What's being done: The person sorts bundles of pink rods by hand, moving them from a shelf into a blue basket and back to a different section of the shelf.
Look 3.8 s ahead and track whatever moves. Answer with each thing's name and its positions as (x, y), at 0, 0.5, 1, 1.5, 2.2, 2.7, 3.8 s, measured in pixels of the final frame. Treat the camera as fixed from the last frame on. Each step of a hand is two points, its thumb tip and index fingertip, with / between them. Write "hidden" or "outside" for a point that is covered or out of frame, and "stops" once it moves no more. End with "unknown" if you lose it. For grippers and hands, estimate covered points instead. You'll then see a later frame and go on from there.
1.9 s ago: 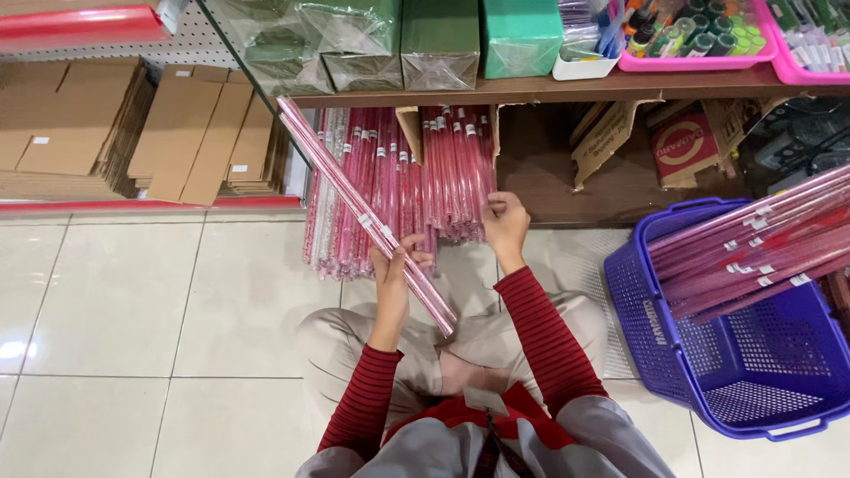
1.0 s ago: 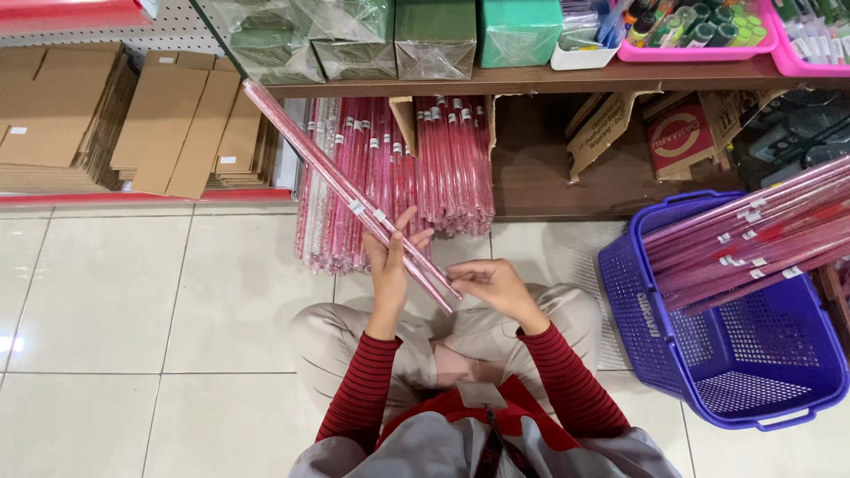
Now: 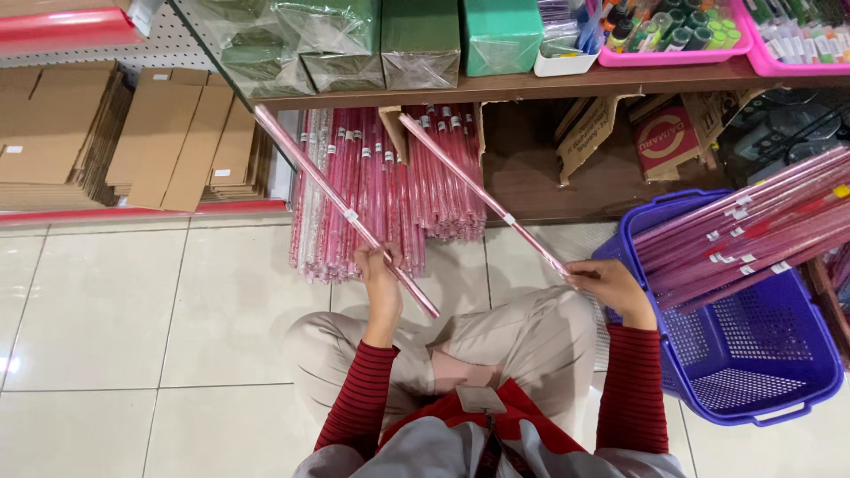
pink wrapped rod: (487, 198) (482, 162) (475, 153) hidden hidden hidden hidden
pink wrapped rod: (347, 211) (363, 218) (356, 213) (357, 206) (437, 223) (493, 172) hidden
left hand: (380, 249)/(378, 248) (393, 248)/(390, 244) (387, 246)/(384, 241) (393, 240)/(386, 236) (387, 241)/(380, 234) (397, 242)/(393, 234) (435, 245)/(431, 236)
right hand: (567, 280)/(566, 268) (500, 230)/(499, 219) (486, 199)/(485, 196) (446, 286)/(441, 278) (534, 288)/(529, 276) (535, 251)/(535, 239) (510, 208)/(516, 193)

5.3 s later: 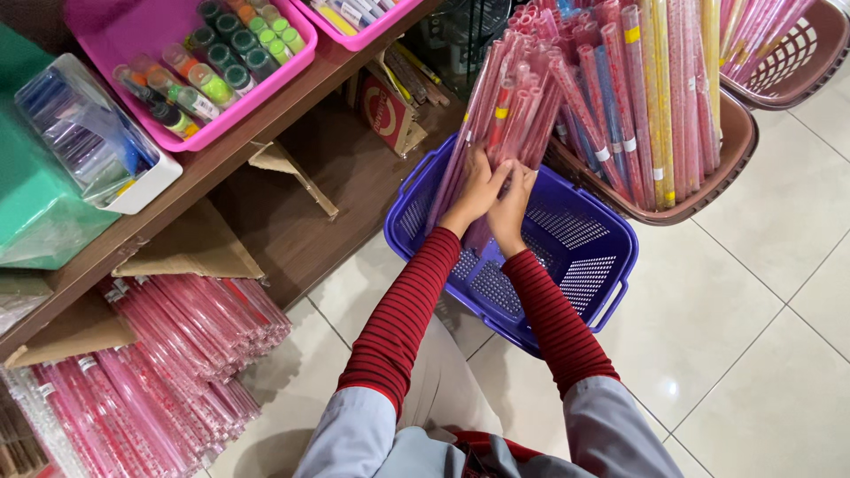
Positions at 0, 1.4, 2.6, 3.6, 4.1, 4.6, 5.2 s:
bundle of pink wrapped rods: (505, 139) (482, 206) (88, 378) outside outside outside outside
pink wrapped rod: hidden hidden hidden outside (166, 409) (204, 356) (183, 308)
red wrapped rod with yellow tag: (499, 126) hidden (99, 391) outside outside outside outside
left hand: (511, 162)/(487, 139) (498, 235)/(477, 205) (260, 420)/(242, 400) (166, 471)/(136, 471) (166, 472)/(153, 468) (171, 471)/(152, 463) outside
right hand: (484, 181)/(510, 156) (457, 239)/(466, 216) outside/(112, 438) outside (294, 450)/(287, 442) (309, 397)/(304, 393) (222, 330)/(219, 318)

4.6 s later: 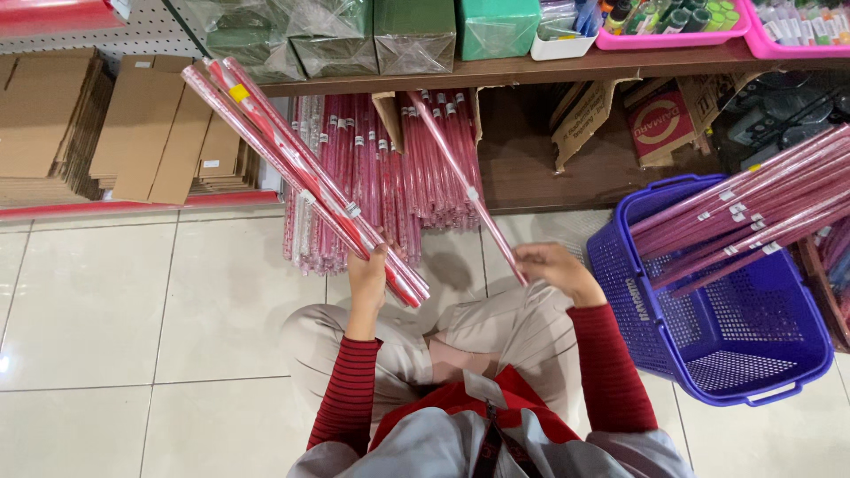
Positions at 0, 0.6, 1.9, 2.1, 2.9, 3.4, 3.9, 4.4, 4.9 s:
bundle of pink wrapped rods: (309, 183) (309, 189) (301, 186) (299, 192) (303, 182) (300, 182) (310, 175) (306, 171) (290, 180)
pink wrapped rod: (467, 187) (450, 151) hidden hidden hidden hidden hidden hidden hidden
pink wrapped rod: hidden hidden (325, 172) (356, 178) (495, 173) (442, 153) (435, 151) hidden hidden
red wrapped rod with yellow tag: (313, 186) (308, 193) (300, 187) (299, 189) (306, 186) (300, 185) (308, 181) (305, 179) (290, 183)
left hand: (389, 245)/(380, 230) (388, 251)/(373, 238) (402, 238)/(383, 225) (392, 238)/(382, 228) (386, 241)/(357, 215) (381, 242)/(361, 220) (386, 238)/(367, 220) (390, 235)/(371, 217) (395, 228)/(367, 212)
right hand: (514, 269)/(508, 264) (460, 185)/(461, 176) (422, 273)/(418, 257) (449, 270)/(443, 255) (549, 238)/(547, 227) (447, 193)/(447, 188) (432, 183)/(427, 178) (418, 259)/(415, 244) (425, 263)/(416, 249)

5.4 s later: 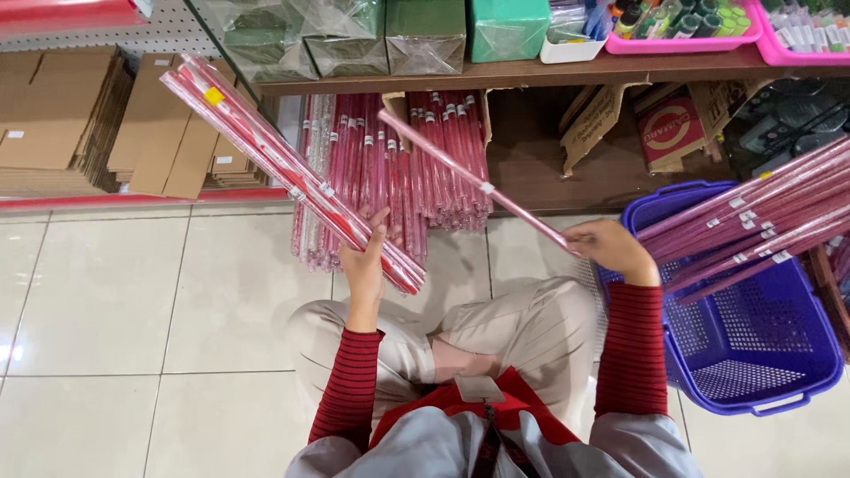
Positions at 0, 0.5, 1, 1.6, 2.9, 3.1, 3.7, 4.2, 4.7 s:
bundle of pink wrapped rods: (296, 177) (312, 176) (311, 170) (312, 165) (290, 181) (294, 182) (297, 175) (296, 175) (299, 166)
pink wrapped rod: (481, 185) (489, 163) (447, 155) hidden hidden hidden hidden hidden hidden
pink wrapped rod: hidden hidden hidden hidden (504, 189) (502, 170) (444, 155) (442, 153) hidden
left hand: (385, 228)/(366, 208) (380, 227)/(350, 204) (379, 232)/(359, 212) (381, 228)/(367, 212) (372, 227)/(346, 216) (373, 228)/(351, 216) (371, 230)/(334, 207) (371, 229)/(337, 207) (389, 229)/(357, 206)
right hand: (565, 251)/(560, 239) (539, 232)/(538, 224) (456, 190)/(458, 184) (439, 197)/(435, 192) (594, 261)/(587, 249) (563, 253)/(561, 244) (448, 199)/(451, 189) (441, 188)/(442, 181) (427, 265)/(420, 241)

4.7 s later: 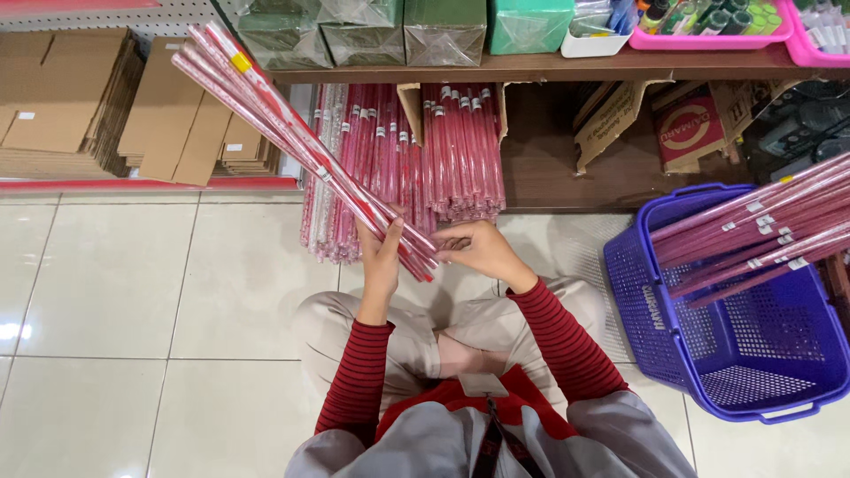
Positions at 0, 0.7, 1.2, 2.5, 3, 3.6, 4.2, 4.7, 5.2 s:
bundle of pink wrapped rods: (312, 155) (293, 169) (300, 168) (304, 162) (320, 160) (297, 169) (325, 175) (324, 182) (319, 170)
pink wrapped rod: hidden (436, 189) (500, 164) hidden hidden hidden hidden hidden hidden
pink wrapped rod: hidden hidden hidden hidden (333, 151) (506, 181) (502, 149) (491, 146) hidden
red wrapped rod with yellow tag: (317, 155) (285, 159) (299, 160) (300, 153) (319, 149) (292, 157) (323, 161) (323, 178) (320, 167)
pink wrapped rod: hidden hidden hidden hidden hidden (295, 179) (326, 187) (326, 191) (318, 178)
left hand: (401, 222)/(369, 198) (369, 217)/(362, 199) (370, 213)/(369, 208) (380, 215)/(375, 201) (404, 215)/(391, 195) (368, 214)/(364, 199) (383, 221)/(380, 221) (384, 220)/(383, 215) (396, 214)/(390, 207)
right hand: (438, 260)/(432, 236) (541, 242)/(536, 233) (565, 248)/(564, 238) (423, 241)/(420, 225) (442, 244)/(435, 230) (593, 243)/(587, 232) (514, 184)/(512, 175) (494, 180)/(497, 166) (445, 245)/(439, 230)

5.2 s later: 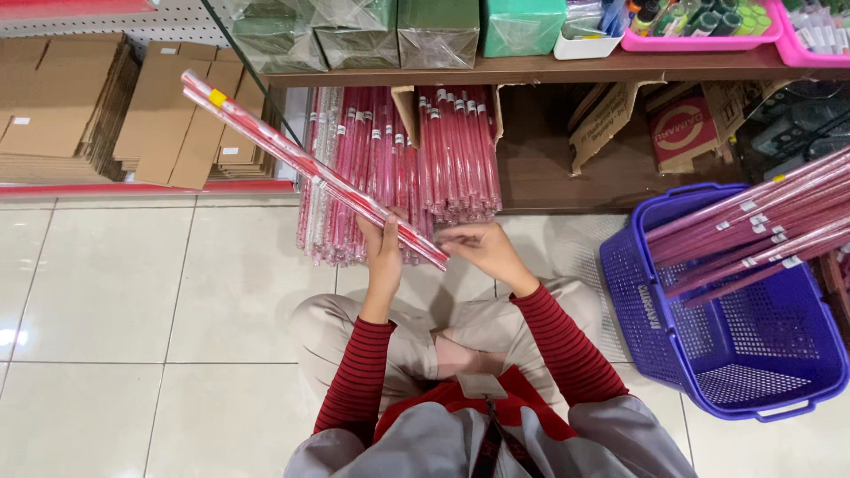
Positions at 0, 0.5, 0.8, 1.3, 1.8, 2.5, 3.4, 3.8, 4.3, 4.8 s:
red wrapped rod with yellow tag: (316, 170) (348, 164) (448, 179) (512, 162) (474, 144) stops
pink wrapped rod: (315, 181) (323, 174) (309, 184) (322, 201) (333, 193) (338, 180) (514, 196) (481, 158) (472, 149) (474, 149)
left hand: (393, 216)/(386, 209) (405, 224)/(379, 200) (400, 228)/(378, 202) (409, 224)/(394, 212) (409, 230)/(394, 218) (419, 224)/(405, 210) (411, 226)/(410, 220) (423, 223)/(421, 217) (422, 242)/(419, 233) (428, 239)/(427, 231)
right hand: (441, 247)/(436, 232) (455, 257)/(446, 242) (550, 243)/(540, 230) (555, 238)/(554, 230) (480, 186)/(483, 180) (452, 261)/(445, 246) (598, 274)/(594, 266) (508, 218)/(508, 209) (475, 179)/(477, 172) (476, 172)/(477, 168)

